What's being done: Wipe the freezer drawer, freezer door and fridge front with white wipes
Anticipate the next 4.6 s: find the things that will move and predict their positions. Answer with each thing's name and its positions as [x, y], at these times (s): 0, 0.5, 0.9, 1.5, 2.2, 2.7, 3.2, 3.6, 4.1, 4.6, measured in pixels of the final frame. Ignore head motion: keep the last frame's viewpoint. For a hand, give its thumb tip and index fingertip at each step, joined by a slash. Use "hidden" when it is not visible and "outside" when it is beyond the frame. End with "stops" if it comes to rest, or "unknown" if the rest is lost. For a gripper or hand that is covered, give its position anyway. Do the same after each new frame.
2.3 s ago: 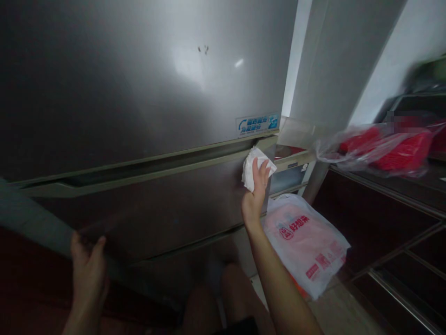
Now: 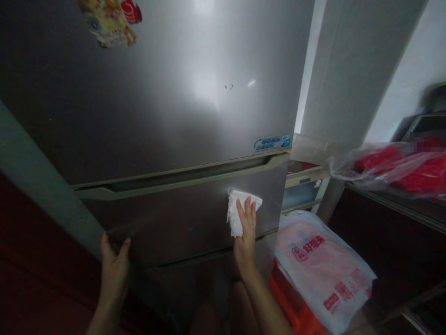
folded white wipe: [242, 210] [239, 242] [259, 213] [282, 179] [229, 208] [227, 209] [226, 207] [222, 211] [228, 207] [224, 199]
left hand: [130, 232]/[108, 225] [132, 232]/[108, 224] [129, 234]/[109, 226] [128, 234]/[109, 227] [128, 236]/[106, 226] [218, 263]/[230, 249] [226, 222]/[238, 207] [220, 221]/[229, 209] [222, 211]/[236, 194] [226, 205]/[240, 193]
right hand: [238, 222]/[238, 201] [227, 253]/[236, 234] [255, 227]/[258, 204] [278, 203]/[276, 172] [235, 224]/[220, 199] [232, 222]/[221, 201] [240, 223]/[228, 206] [245, 228]/[230, 213] [262, 224]/[258, 211] [292, 202]/[287, 193]

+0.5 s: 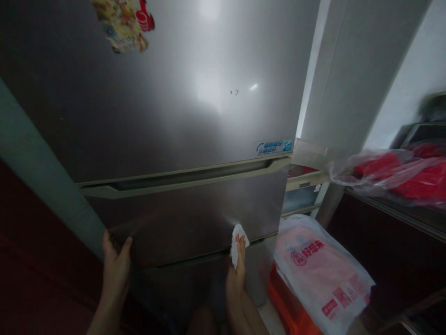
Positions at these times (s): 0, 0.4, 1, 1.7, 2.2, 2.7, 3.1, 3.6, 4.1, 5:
folded white wipe: [239, 244] [260, 215] [283, 182] [230, 209] [228, 210] [228, 208] [223, 211] [230, 208] [225, 200] [228, 222]
left hand: [133, 230]/[110, 222] [130, 233]/[111, 224] [129, 232]/[111, 224] [130, 234]/[108, 224] [219, 263]/[231, 249] [228, 223]/[239, 209] [222, 222]/[231, 210] [224, 212]/[238, 195] [227, 206]/[241, 194] [234, 232]/[241, 226]
right hand: [227, 254]/[236, 235] [255, 228]/[259, 206] [279, 205]/[277, 175] [236, 225]/[222, 199] [233, 223]/[223, 202] [241, 224]/[229, 207] [246, 229]/[232, 214] [262, 226]/[259, 212] [293, 205]/[288, 196] [282, 213]/[284, 200]

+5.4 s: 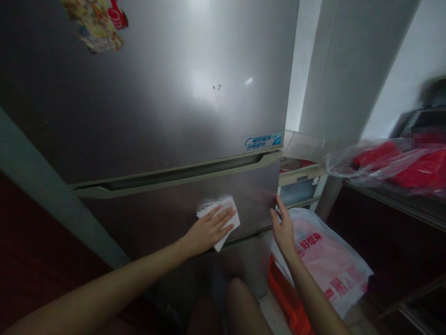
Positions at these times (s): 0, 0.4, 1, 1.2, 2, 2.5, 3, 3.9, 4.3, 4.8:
folded white wipe: [220, 220] [214, 219] [211, 239] [210, 239] [202, 245] [190, 198] [195, 249] [186, 252] [159, 202] [170, 258]
left hand: [224, 231]/[232, 225] [218, 230]/[225, 225] [219, 249]/[224, 242] [215, 249]/[221, 242] [206, 257]/[214, 250] [193, 210]/[207, 201] [200, 259]/[208, 253] [188, 263]/[198, 256] [161, 213]/[178, 202] [172, 268]/[184, 258]

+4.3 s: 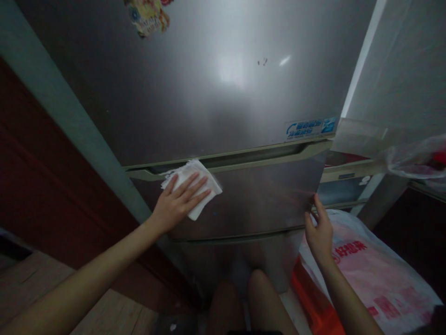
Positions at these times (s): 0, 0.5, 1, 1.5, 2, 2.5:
folded white wipe: [194, 188] [199, 240] [182, 194] [187, 239] [165, 191] [181, 251]
left hand: [195, 199]/[211, 190] [201, 249]/[211, 242] [182, 202]/[197, 193] [187, 244]/[200, 242] [165, 201]/[179, 191] [180, 256]/[194, 250]

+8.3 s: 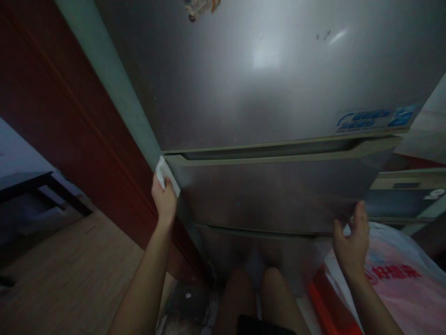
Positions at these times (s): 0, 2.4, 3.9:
folded white wipe: [166, 177] [173, 170] [247, 182]
left hand: [168, 176]/[165, 167] [185, 179]/[171, 162] [252, 194]/[257, 170]

